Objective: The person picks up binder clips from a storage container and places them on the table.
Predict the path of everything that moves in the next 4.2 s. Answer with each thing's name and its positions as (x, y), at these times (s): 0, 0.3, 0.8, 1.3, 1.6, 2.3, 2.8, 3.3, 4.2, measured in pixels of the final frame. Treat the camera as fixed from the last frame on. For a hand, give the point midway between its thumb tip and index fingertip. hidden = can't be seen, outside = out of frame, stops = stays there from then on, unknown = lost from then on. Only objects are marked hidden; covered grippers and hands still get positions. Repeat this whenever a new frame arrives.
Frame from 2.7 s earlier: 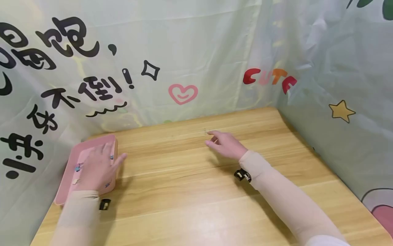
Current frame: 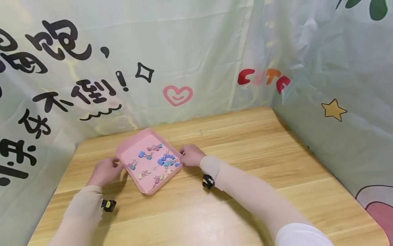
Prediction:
pink plastic tray: (149, 161) (163, 159) (174, 152) (179, 149) (181, 146) stops
left hand: (124, 163) (129, 154) (143, 150) (147, 154) (150, 157) stops
right hand: (181, 157) (195, 151) (208, 138) (211, 139) (212, 136) (214, 133) (214, 133) (216, 131) (192, 127)

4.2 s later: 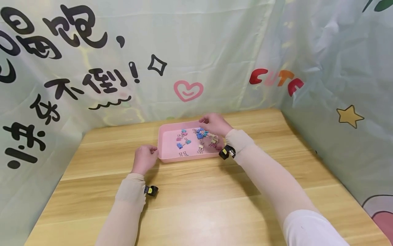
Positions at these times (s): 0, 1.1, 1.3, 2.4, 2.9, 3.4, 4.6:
blue binder clip: (179, 146) (177, 146) (178, 146) (182, 132) (211, 120) (243, 125) (246, 132)
right hand: (201, 124) (181, 149) (181, 150) (183, 136) (212, 123) (244, 127) (238, 122)

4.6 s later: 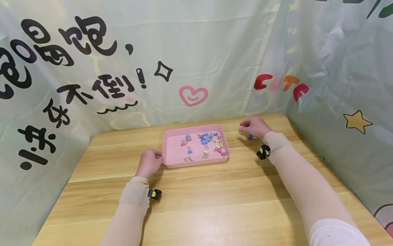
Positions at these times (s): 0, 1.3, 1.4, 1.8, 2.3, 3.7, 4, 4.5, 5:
pink plastic tray: (195, 146) (195, 146) (195, 146) (195, 146) (194, 147) (194, 156) stops
pink binder clip: (189, 139) (189, 139) (189, 139) (189, 139) (189, 140) (191, 143) (197, 134) (226, 128) (262, 132)
left hand: (166, 157) (166, 157) (166, 157) (166, 157) (165, 158) (161, 170) (162, 163) stops
right hand: (243, 127) (193, 135) (191, 136) (191, 139) (192, 141) (193, 145) (199, 137) (229, 129) (264, 133)

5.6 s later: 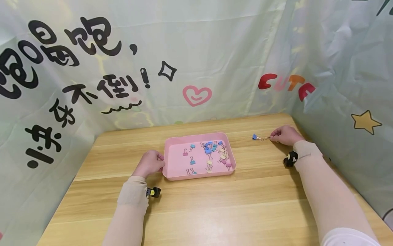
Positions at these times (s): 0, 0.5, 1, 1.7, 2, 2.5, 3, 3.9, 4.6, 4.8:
teal binder clip: (193, 146) (193, 146) (193, 146) (193, 146) (193, 146) (191, 147) (191, 148) (225, 128) (257, 139) (264, 142)
right hand: (275, 138) (267, 130) (235, 126) (199, 137) (194, 143) (194, 149) (194, 150) (228, 130) (261, 140) (268, 144)

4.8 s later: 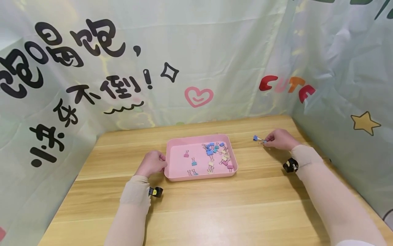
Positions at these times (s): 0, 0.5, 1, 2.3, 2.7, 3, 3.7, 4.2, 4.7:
teal binder clip: (265, 143) (273, 146) stops
right hand: (269, 144) (277, 148) (270, 138) (201, 138) (189, 150) (186, 156) (185, 160) (183, 160) (193, 146)

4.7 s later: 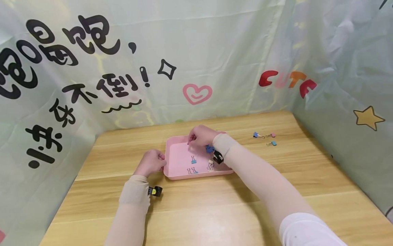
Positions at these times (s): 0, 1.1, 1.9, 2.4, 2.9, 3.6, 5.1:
pink binder clip: (189, 147) (254, 138) (260, 141) stops
teal binder clip: (193, 161) (193, 161) (193, 161) (193, 161) (193, 161) (193, 161) (192, 153)
right hand: (192, 144) (258, 137) (264, 142) (253, 135) (221, 134) (198, 153) (195, 155)

